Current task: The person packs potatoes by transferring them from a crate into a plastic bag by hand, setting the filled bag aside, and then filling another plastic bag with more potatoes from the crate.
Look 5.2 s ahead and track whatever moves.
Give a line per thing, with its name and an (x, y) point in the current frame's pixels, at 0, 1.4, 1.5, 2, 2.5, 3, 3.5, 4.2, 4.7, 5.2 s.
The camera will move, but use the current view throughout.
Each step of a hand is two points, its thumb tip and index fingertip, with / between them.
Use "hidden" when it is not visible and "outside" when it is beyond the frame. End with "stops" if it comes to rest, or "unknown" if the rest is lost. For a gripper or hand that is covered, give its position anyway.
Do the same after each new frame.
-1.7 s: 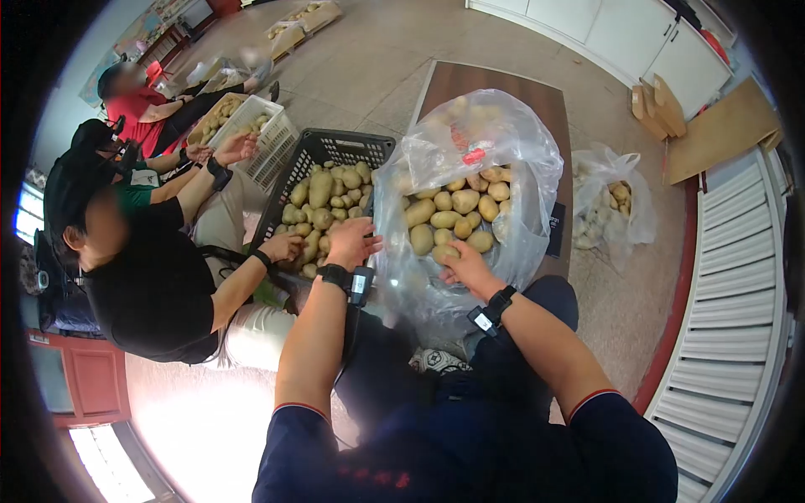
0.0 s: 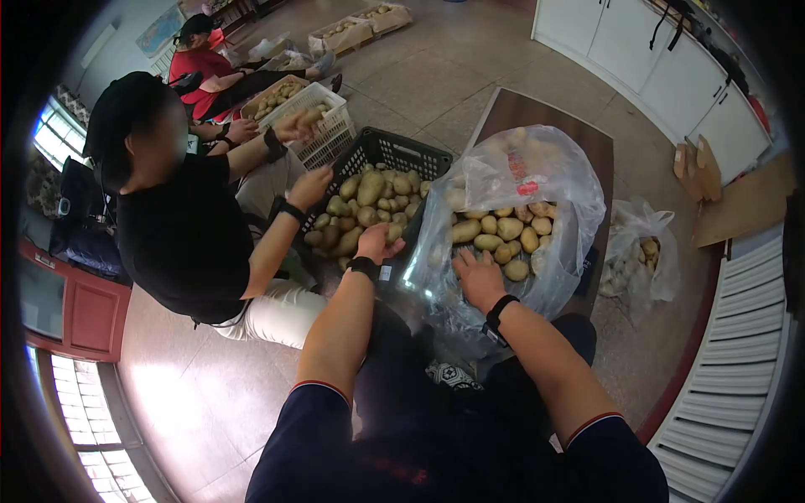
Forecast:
oblong yellow potato: hidden hidden (488, 274) (487, 261) (452, 259) (422, 235) (390, 233) (378, 233) (393, 231) hidden
small yellow potato: hidden hidden hidden hidden hidden hidden (496, 279) (494, 284) (492, 282) (476, 256)
left hand: (386, 222)/(390, 219) (394, 222)/(395, 222) (396, 222)/(397, 221) (425, 227)/(426, 229) (453, 237)/(458, 247) (415, 221)/(420, 223) (380, 219)/(385, 218) (370, 234)/(371, 234) (378, 229)/(380, 226) (419, 225)/(421, 227)
right hand: (468, 274)/(461, 257) (483, 294)/(476, 281) (484, 293)/(480, 277) (490, 262)/(490, 252) (466, 248)/(458, 254) (498, 261)/(499, 253) (495, 285)/(494, 271) (494, 291)/(498, 273) (489, 283)/(495, 272) (482, 242)/(473, 254)

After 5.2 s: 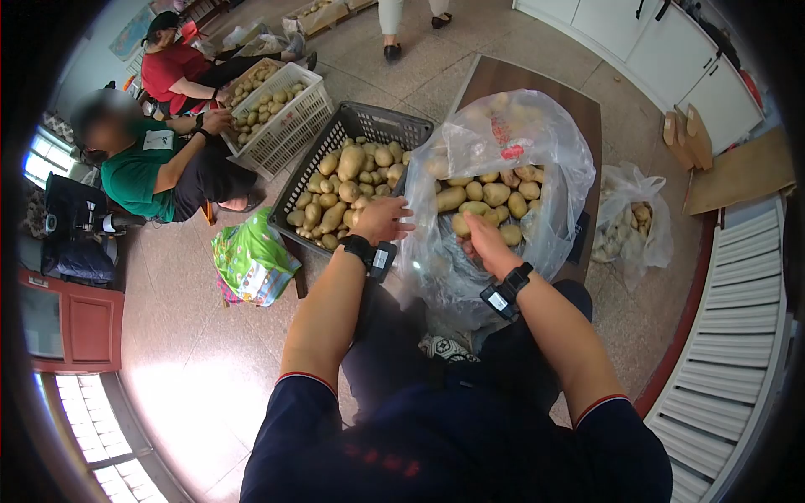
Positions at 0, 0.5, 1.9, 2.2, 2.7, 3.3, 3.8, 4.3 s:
small yellow potato: (462, 224) (405, 212) hidden hidden hidden hidden hidden hidden
oval yellow potato: hidden hidden hidden (447, 259) (443, 226) (391, 200) (372, 203) (371, 203)
left hand: (400, 195)/(404, 198) (406, 193)/(412, 205) (412, 234)/(403, 231) (412, 230)/(402, 225) (429, 198)/(424, 202) (381, 181)/(387, 185) (370, 205)/(368, 196) (361, 191)/(363, 189)
right hand: (468, 208)/(458, 222) (434, 213)/(432, 212) (431, 273)/(425, 263) (441, 263)/(441, 250) (448, 223)/(445, 214) (441, 225)/(442, 214) (427, 239)/(419, 231) (441, 250)/(436, 237)

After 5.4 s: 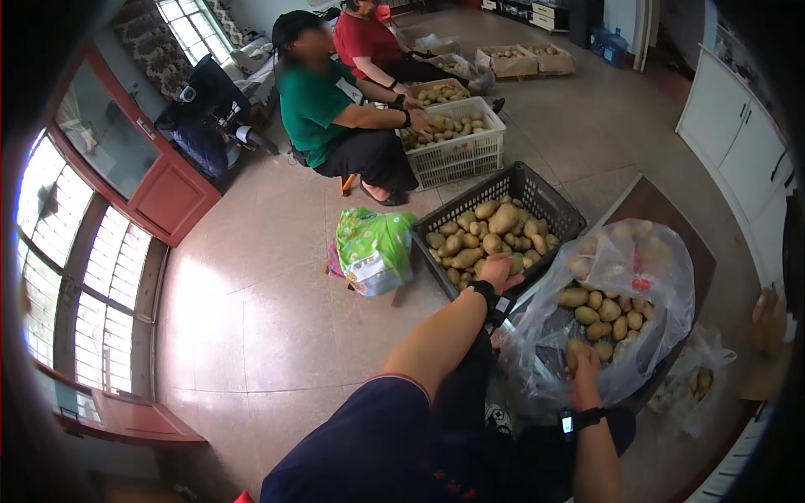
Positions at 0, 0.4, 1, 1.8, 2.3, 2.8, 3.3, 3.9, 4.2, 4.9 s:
oblong yellow potato: (575, 351) (564, 342) (564, 332) (548, 308) (526, 278) (517, 270) (514, 267) (511, 264) hidden hidden
small round potato: hidden hidden hidden hidden (601, 329) (601, 329) (589, 331) (583, 340) (579, 346) (561, 305)
left hand: (519, 260)/(515, 253) (513, 267)/(513, 252) (511, 254)/(510, 245) (556, 286)/(554, 294) (529, 261)/(529, 269) (515, 255)/(516, 259) (513, 255)/(516, 254) (509, 254)/(513, 252) (506, 252)/(508, 253) (553, 275)/(549, 289)
right hand: (578, 349)/(578, 342) (575, 330)/(565, 338) (574, 324)/(567, 331) (549, 308)/(553, 300) (570, 328)/(575, 321) (606, 339)/(618, 328) (589, 342)/(590, 327) (575, 354)/(577, 340) (575, 347)/(583, 333) (556, 309)/(568, 293)

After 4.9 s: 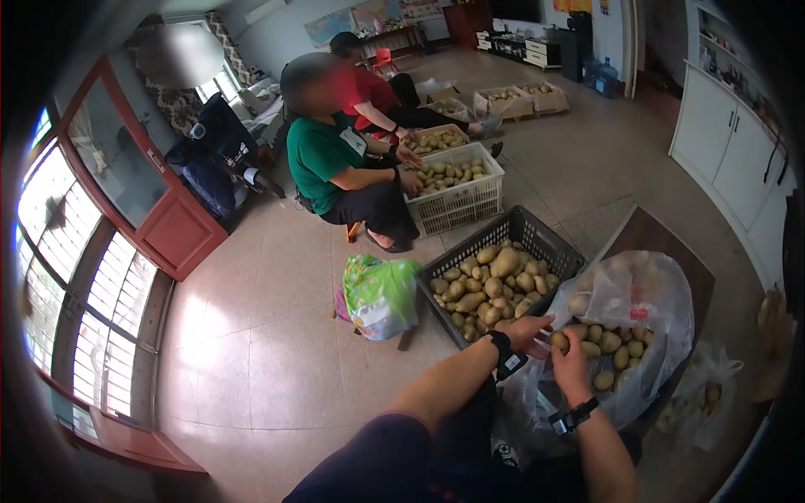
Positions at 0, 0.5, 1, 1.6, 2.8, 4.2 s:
small round potato: (560, 341) (533, 320) (524, 311) hidden hidden hidden
round yellow potato: (604, 380) (604, 380) (599, 380) (593, 380) (581, 374) (517, 309)
left hand: (551, 313)/(549, 327) (532, 322)/(533, 312) (523, 319)/(522, 302) (518, 300)/(514, 292) (528, 307)/(527, 308) (516, 309)/(514, 297)
right hand: (556, 345)/(566, 329) (575, 364)/(584, 348) (594, 382)/(604, 366) (592, 386)/(601, 371) (583, 370)/(583, 373) (566, 367)/(566, 365)

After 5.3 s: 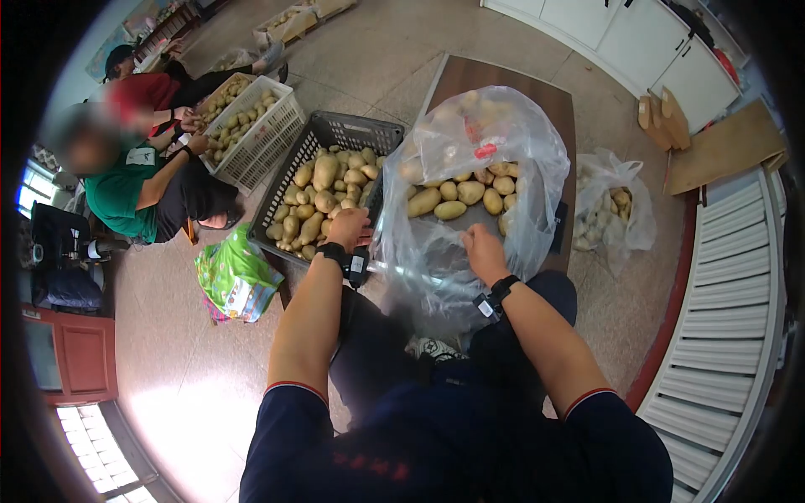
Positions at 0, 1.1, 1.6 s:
left hand: (367, 205)/(364, 209) (373, 206)/(372, 210) (414, 220)/(416, 224)
right hand: (468, 233)/(475, 235) (449, 289)/(451, 284) (471, 181)/(470, 165)

